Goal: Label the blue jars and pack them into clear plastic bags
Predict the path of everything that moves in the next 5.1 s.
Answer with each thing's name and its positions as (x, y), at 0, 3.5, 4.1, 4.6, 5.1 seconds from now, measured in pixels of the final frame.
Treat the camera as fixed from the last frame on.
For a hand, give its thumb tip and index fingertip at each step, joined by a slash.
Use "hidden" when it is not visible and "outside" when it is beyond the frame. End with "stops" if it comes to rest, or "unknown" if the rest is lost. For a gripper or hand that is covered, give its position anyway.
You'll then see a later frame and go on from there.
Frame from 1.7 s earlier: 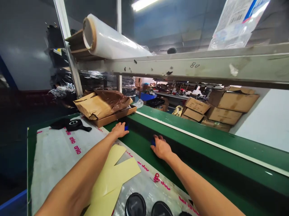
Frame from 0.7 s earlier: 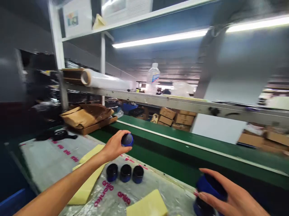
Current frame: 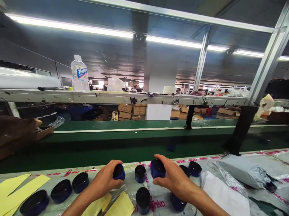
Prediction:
blue jar with black lid: (158, 169) (129, 170) stops
clear plastic bag: hidden (196, 199) (157, 183) (153, 192) (159, 197)
left hand: (121, 179)/(124, 164) (206, 203)/(197, 201) (130, 177)/(135, 179) (156, 177)/(151, 185) (158, 179)/(155, 187)
right hand: (157, 180)/(156, 156) (207, 194)/(200, 201) (161, 167)/(163, 174) (150, 172)/(155, 180) (154, 179)/(162, 183)

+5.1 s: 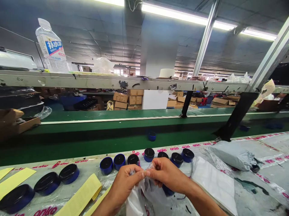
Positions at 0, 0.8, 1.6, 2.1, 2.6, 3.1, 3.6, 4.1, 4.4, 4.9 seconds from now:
clear plastic bag: (149, 189) (148, 190) (145, 184) (147, 189) (142, 185) (145, 178) (147, 193) (148, 185) (149, 180) (153, 167)
left hand: (148, 171)/(145, 178) (146, 176)/(146, 184) (141, 172)/(142, 181) (147, 174)/(147, 178) (139, 167)/(139, 176) (141, 169)/(140, 173) (147, 174)/(144, 179) unknown
right hand: (144, 171)/(153, 174) (143, 169)/(149, 175) (143, 166)/(146, 174) (142, 167)/(150, 174) (143, 169)/(153, 176) (148, 193)/(148, 191) (147, 170)/(151, 177) (169, 160)/(166, 168) (164, 167)/(163, 179) (152, 166)/(154, 172)

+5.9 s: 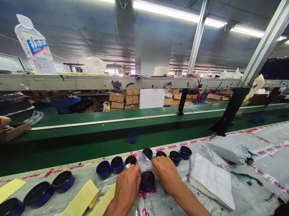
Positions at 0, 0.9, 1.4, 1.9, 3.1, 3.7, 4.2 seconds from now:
blue jar with black lid: (148, 181) (149, 186) (151, 187) (146, 177) hidden hidden hidden
clear plastic bag: (144, 163) (146, 174) (149, 182) (147, 172) hidden hidden hidden
clear plastic bag: hidden hidden hidden hidden (136, 189) (146, 185) (164, 180)
left hand: (135, 174)/(140, 176) (135, 187)/(142, 189) (138, 193)/(142, 195) (138, 175)/(139, 178) (127, 166)/(126, 163) (123, 161)/(125, 160) (126, 167)/(128, 164)
right hand: (156, 164)/(154, 167) (163, 185)/(156, 185) (156, 204)/(155, 195) (159, 168)/(159, 175) (148, 166)/(149, 179) (159, 169)/(158, 179) (173, 167)/(173, 171)

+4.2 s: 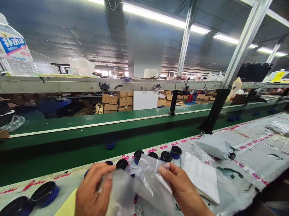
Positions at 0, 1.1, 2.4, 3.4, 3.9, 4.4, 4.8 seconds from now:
clear plastic bag: (153, 183) (154, 182) (161, 175) (161, 175) (162, 174) (164, 177) (165, 182)
left hand: (113, 173)/(116, 170) (162, 194)/(158, 196) (146, 183)/(151, 182) (152, 187)/(154, 188) (152, 189)/(153, 189) (153, 179)/(156, 180) (149, 172)/(153, 179)
right hand: (161, 169)/(162, 172) (159, 179)/(163, 183) (173, 182)/(171, 183) (172, 184)/(170, 185) (168, 186)/(169, 190) (174, 178)/(175, 188) (178, 167)/(177, 170)

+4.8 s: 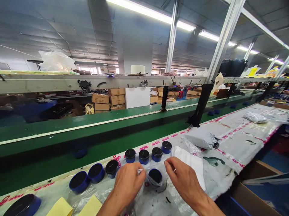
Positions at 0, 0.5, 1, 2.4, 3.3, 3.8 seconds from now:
clear plastic bag: (155, 179) (149, 178) hidden hidden hidden (153, 175)
clear plastic bag: hidden (133, 177) (131, 179) (122, 183) (127, 178) (161, 132)
left hand: (139, 172)/(143, 178) (136, 160)/(135, 170) (127, 169)/(128, 156) (121, 165)/(118, 162) (126, 173)/(118, 184) (157, 131)/(154, 131)
right hand: (167, 163)/(166, 166) (155, 185)/(154, 187) (139, 162)/(140, 159) (124, 176)/(128, 183) (131, 164)/(135, 168) (168, 131)/(166, 131)

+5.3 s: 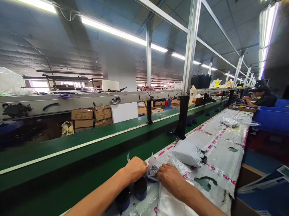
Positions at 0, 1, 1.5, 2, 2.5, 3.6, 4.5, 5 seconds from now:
blue jar with black lid: (153, 174) (153, 161) (154, 161) hidden hidden (154, 164) stops
blue jar with black lid: (140, 188) (140, 188) (140, 188) (140, 188) (140, 188) (140, 188) (140, 190) (144, 179)
clear plastic bag: (153, 168) (152, 158) (152, 158) (155, 162) stops
clear plastic bag: (129, 158) (138, 162) (136, 161) (129, 156) (120, 168) (139, 167) (142, 183) (145, 176)
left hand: (144, 174)/(141, 173) (148, 149)/(145, 151) (143, 141)/(141, 148) (132, 146)/(132, 149) (114, 144)/(115, 142) (134, 177)/(133, 176) (130, 190)/(132, 190) (138, 182)/(136, 182)
right hand: (160, 176)/(159, 181) (161, 148)/(159, 149) (154, 161)/(152, 157) (121, 168)/(126, 174) (118, 164)/(126, 169) (149, 172)/(146, 173) (149, 196)/(151, 197) (151, 189)/(151, 191)

